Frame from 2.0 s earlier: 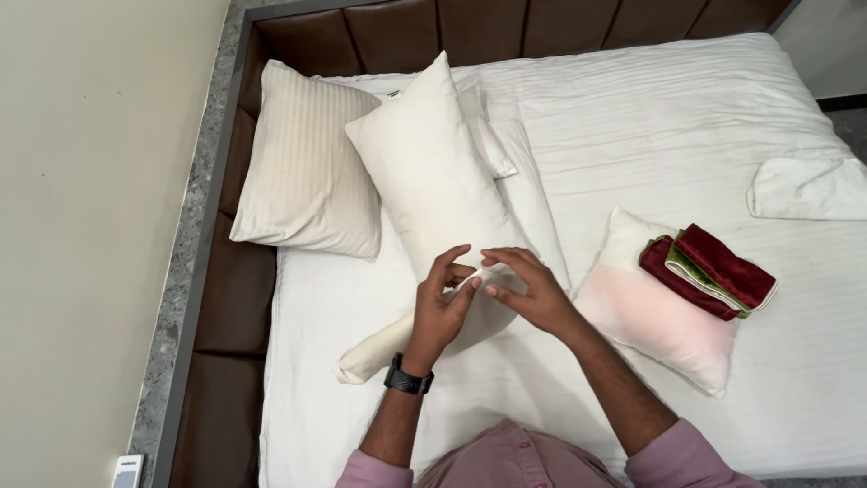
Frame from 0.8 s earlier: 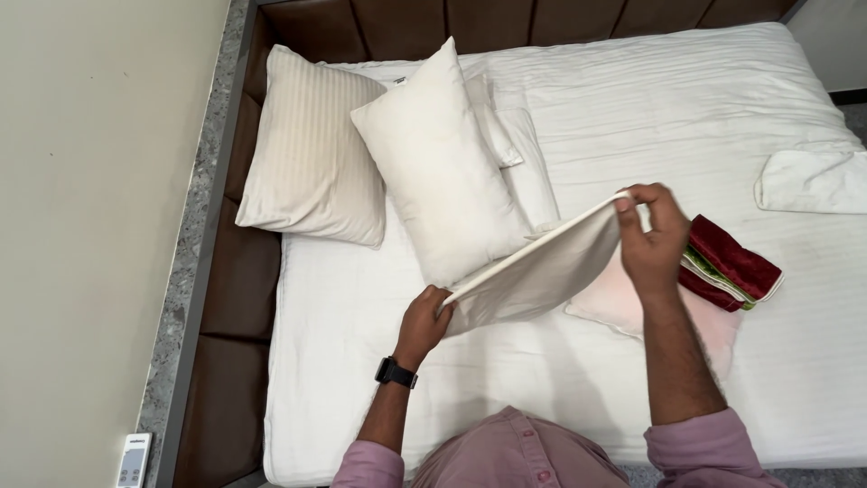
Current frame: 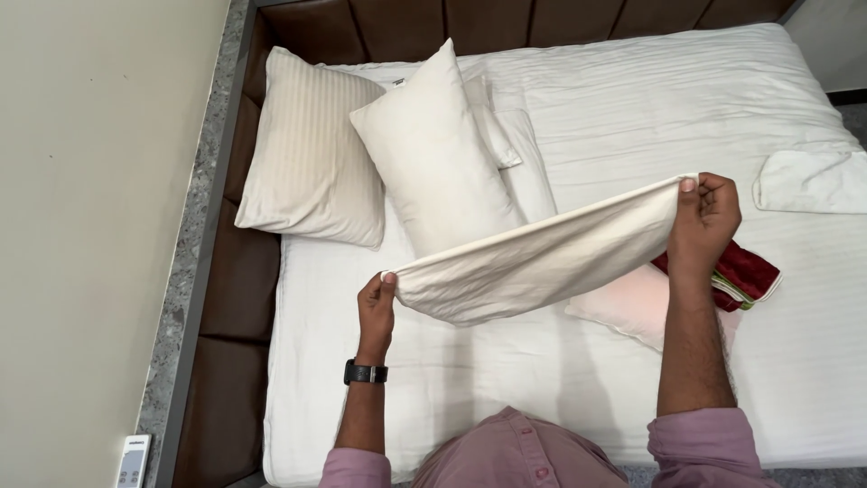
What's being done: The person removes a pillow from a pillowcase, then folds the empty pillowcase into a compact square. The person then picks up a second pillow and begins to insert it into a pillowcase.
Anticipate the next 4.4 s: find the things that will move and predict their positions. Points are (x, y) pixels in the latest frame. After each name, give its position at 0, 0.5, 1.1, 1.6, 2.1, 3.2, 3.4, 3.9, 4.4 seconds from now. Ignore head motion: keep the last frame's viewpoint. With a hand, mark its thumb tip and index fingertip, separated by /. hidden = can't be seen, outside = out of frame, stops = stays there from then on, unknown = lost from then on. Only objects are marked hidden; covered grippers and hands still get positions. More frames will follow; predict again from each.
cream-white pillowcase: (542, 262) (521, 261) (509, 274) (497, 259) (512, 263) (499, 315) (492, 315) (487, 305) (501, 317)
left hand: (390, 275)/(401, 293) (373, 271)/(376, 266) (354, 266)/(356, 260) (361, 269)/(360, 267) (369, 269)/(369, 263) (487, 266)/(494, 260) (483, 268)/(490, 262) (485, 274)/(481, 247) (490, 277)/(480, 249)
right hand: (686, 179)/(693, 181) (676, 191)/(678, 190) (664, 194)/(666, 192) (651, 205)/(649, 195) (669, 197)/(668, 190) (497, 273)/(496, 264) (495, 266)/(495, 259) (492, 271)/(492, 264) (493, 269)/(484, 252)

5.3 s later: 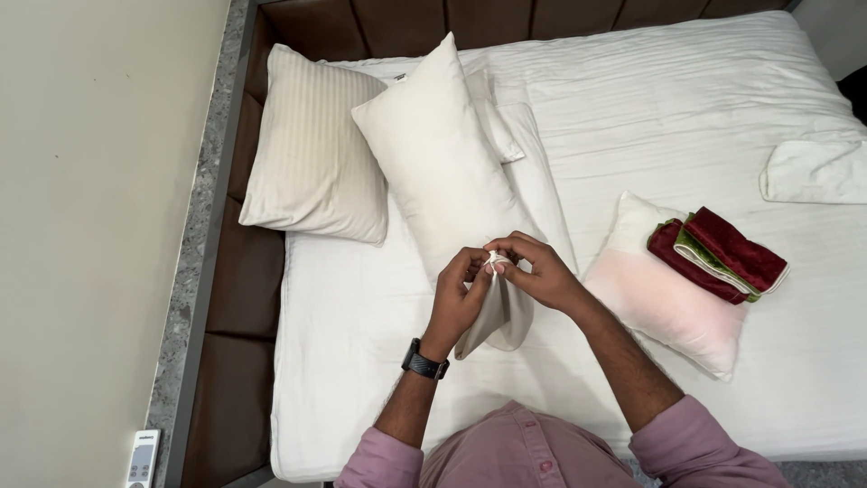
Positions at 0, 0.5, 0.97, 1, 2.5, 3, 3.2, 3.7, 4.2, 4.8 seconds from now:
cream-white pillowcase: (497, 308) (498, 277) (486, 271) (486, 273) (512, 275) (514, 286) (518, 288) (507, 270) (504, 270) (496, 277)
left hand: (490, 267)/(493, 263) (481, 293)/(476, 281) (428, 276)/(437, 266) (426, 274)/(437, 263) (478, 308)/(485, 285) (467, 296)/(464, 268) (474, 303)/(474, 283) (460, 282)/(460, 270) (445, 277)/(439, 279) (442, 259)/(441, 254)
right hand: (495, 266)/(487, 250) (514, 245)/(513, 234) (536, 239)/(534, 233) (535, 239)/(532, 233) (535, 245)/(531, 239) (541, 245)/(537, 238) (539, 247)/(535, 240) (565, 226)/(562, 220) (563, 231)/(560, 225) (560, 233)/(560, 223)

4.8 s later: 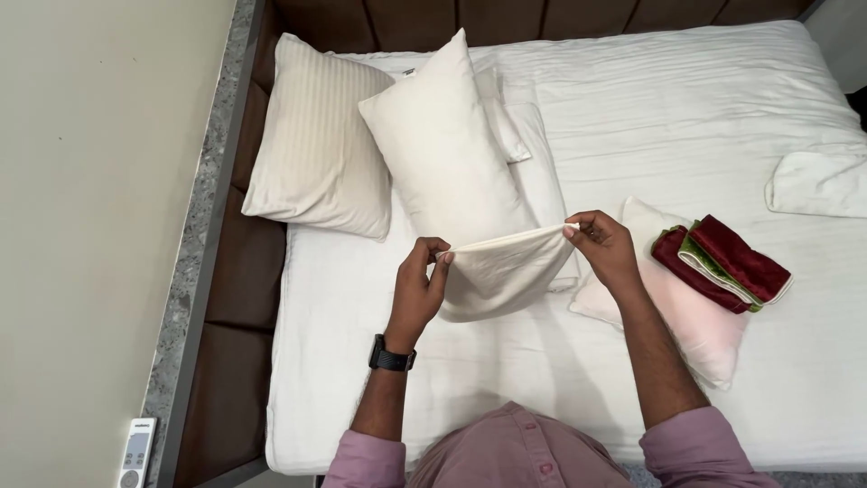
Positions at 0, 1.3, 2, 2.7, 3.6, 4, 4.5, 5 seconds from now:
cream-white pillowcase: (501, 274) (501, 269) (518, 287) (522, 252) (520, 291) (505, 287) (516, 258) (480, 284)
left hand: (450, 253)/(448, 249) (421, 269)/(419, 267) (434, 264)/(453, 280) (423, 263)/(434, 262) (514, 262)/(520, 253) (473, 250)/(483, 242) (450, 244)/(464, 238) (445, 246)/(458, 238)
right hand: (566, 233)/(567, 222) (534, 245)/(526, 240) (557, 246)/(552, 246) (597, 215)/(589, 217) (522, 261)/(515, 258) (548, 272)/(546, 260) (572, 246)/(588, 238) (524, 292)/(523, 261)

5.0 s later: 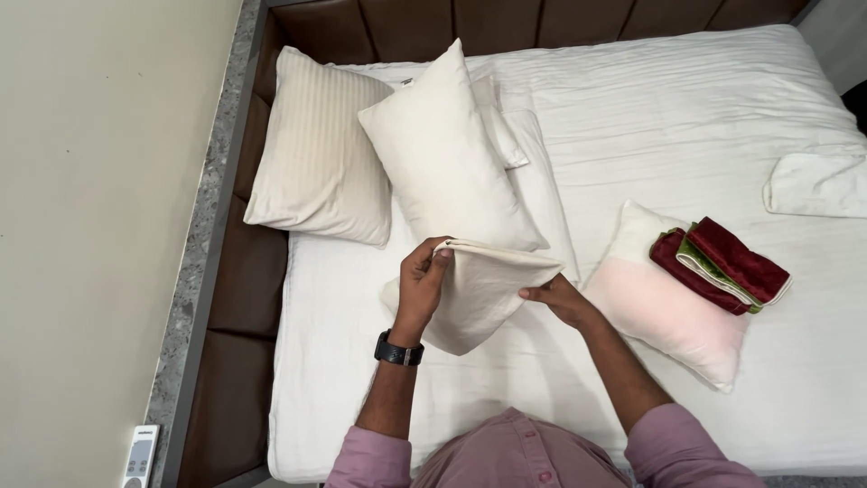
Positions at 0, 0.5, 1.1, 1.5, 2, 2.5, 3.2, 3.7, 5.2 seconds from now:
cream-white pillowcase: (481, 289) (488, 250) (534, 288) (534, 259) (553, 293) (522, 258) (504, 275) (511, 272) (467, 284)
left hand: (444, 251)/(457, 244) (413, 243)/(422, 236) (455, 276)/(479, 279) (466, 279)/(466, 256) (499, 304)/(505, 311) (465, 266)/(461, 263) (451, 260)/(444, 255) (455, 262)/(445, 247) (443, 252)/(449, 258)
right hand: (525, 296)/(524, 265) (554, 240)/(550, 247) (556, 228)/(547, 239) (593, 213)/(582, 220) (587, 219)/(577, 224) (588, 218)/(580, 210) (558, 248)/(551, 241) (555, 252)/(554, 235) (495, 318)/(488, 294)

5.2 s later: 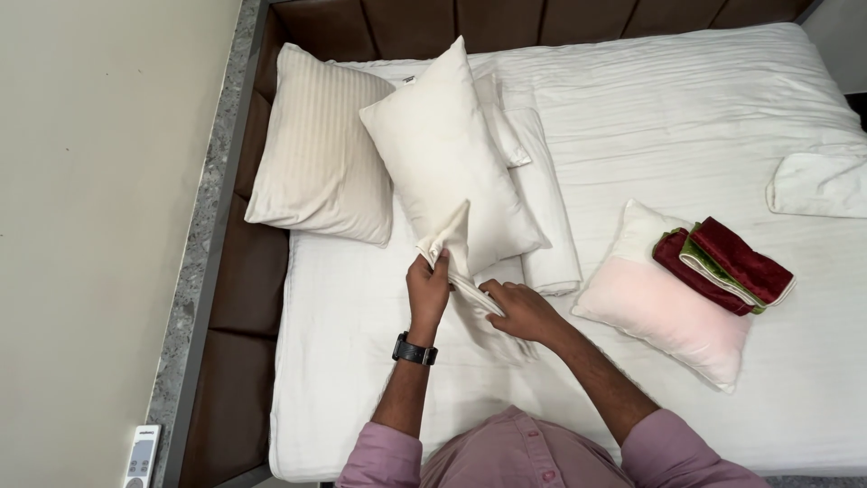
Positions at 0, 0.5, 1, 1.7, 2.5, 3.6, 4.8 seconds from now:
cream-white pillowcase: (465, 285) (445, 259) (474, 264) (495, 295) (474, 310) (497, 286) (502, 283)
left hand: (441, 253)/(447, 259) (406, 241)/(409, 238) (399, 250)/(400, 247) (465, 261)/(465, 263) (465, 265)/(468, 256) (473, 295)/(468, 281) (476, 293)/(486, 290)
right hand: (493, 319)/(486, 295) (514, 303)/(514, 288) (560, 250)/(552, 244) (539, 269)/(527, 264) (503, 295)/(492, 294) (509, 278)/(502, 267) (517, 269)/(511, 260)

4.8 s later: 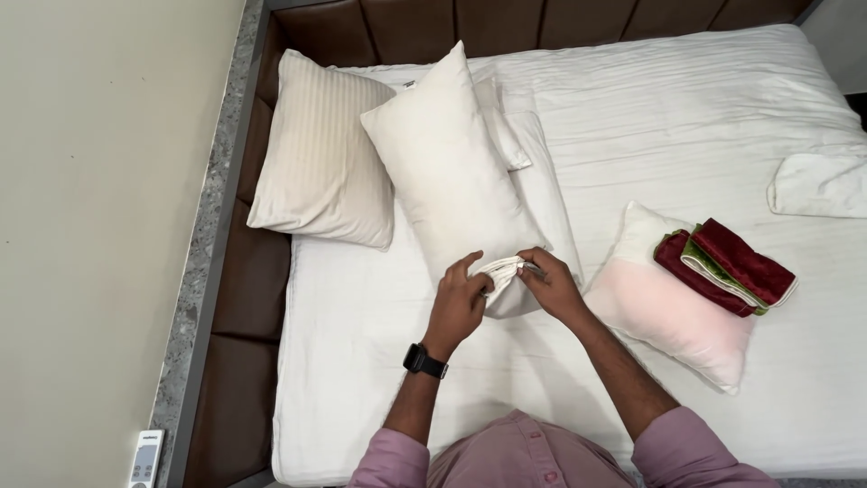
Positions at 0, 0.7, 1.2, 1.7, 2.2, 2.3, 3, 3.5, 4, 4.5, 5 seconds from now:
left hand: (478, 295)/(488, 291) (489, 313)/(492, 296) (489, 304)/(484, 301) (489, 292)/(475, 299) (486, 314)/(488, 307) (482, 312)/(484, 307) (471, 275)/(467, 288) (446, 272)/(441, 245) (468, 280)/(465, 268) (460, 262)/(459, 248) (436, 260)/(448, 244)
right hand: (519, 270)/(513, 261) (514, 282)/(508, 274) (526, 275)/(519, 263) (540, 259)/(534, 251) (525, 273)/(519, 264) (525, 275)/(519, 267) (539, 258)/(536, 251) (543, 251)/(535, 247) (533, 262)/(528, 251) (514, 287)/(510, 266) (529, 261)/(525, 244)

